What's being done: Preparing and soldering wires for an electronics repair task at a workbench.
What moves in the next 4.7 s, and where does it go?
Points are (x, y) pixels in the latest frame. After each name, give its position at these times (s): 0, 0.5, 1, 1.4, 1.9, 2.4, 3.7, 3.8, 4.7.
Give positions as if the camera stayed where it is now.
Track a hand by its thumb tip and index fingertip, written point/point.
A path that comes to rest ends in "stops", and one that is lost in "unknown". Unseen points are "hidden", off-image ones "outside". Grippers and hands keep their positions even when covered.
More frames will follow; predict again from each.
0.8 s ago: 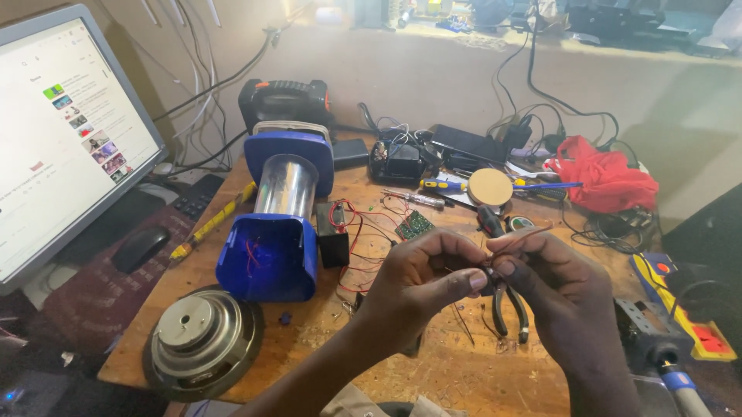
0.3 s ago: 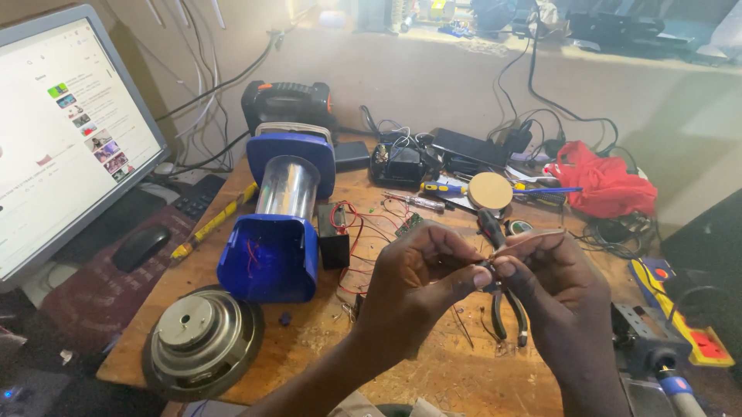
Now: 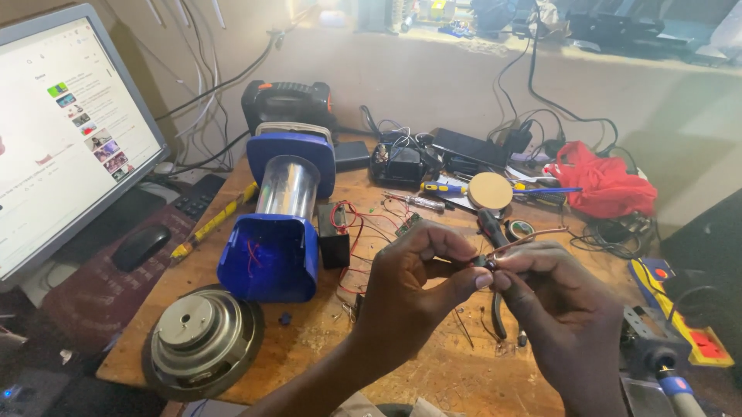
small black switch component: (485, 264) (476, 248) (473, 242) (474, 248) (480, 246) (485, 244) (496, 244) (498, 245) (468, 289)
short copper-brown wire: (529, 236) (514, 218) (513, 223) (493, 230) (506, 233) (500, 241) (518, 231) (518, 231) (475, 263)
left hand: (485, 275)/(467, 257) (478, 256)/(456, 248) (473, 254)/(465, 233) (471, 251)/(465, 246) (470, 255)/(469, 243) (475, 255)/(479, 242) (484, 244)/(495, 235) (484, 246)/(495, 239) (467, 289)/(469, 281)
right hand: (500, 279)/(504, 266) (485, 260)/(494, 259) (481, 256)/(487, 244) (472, 262)/(479, 259) (482, 264)/(489, 252) (487, 259)/(494, 256) (492, 256)/(540, 229) (489, 256)/(539, 230) (476, 300)/(489, 256)

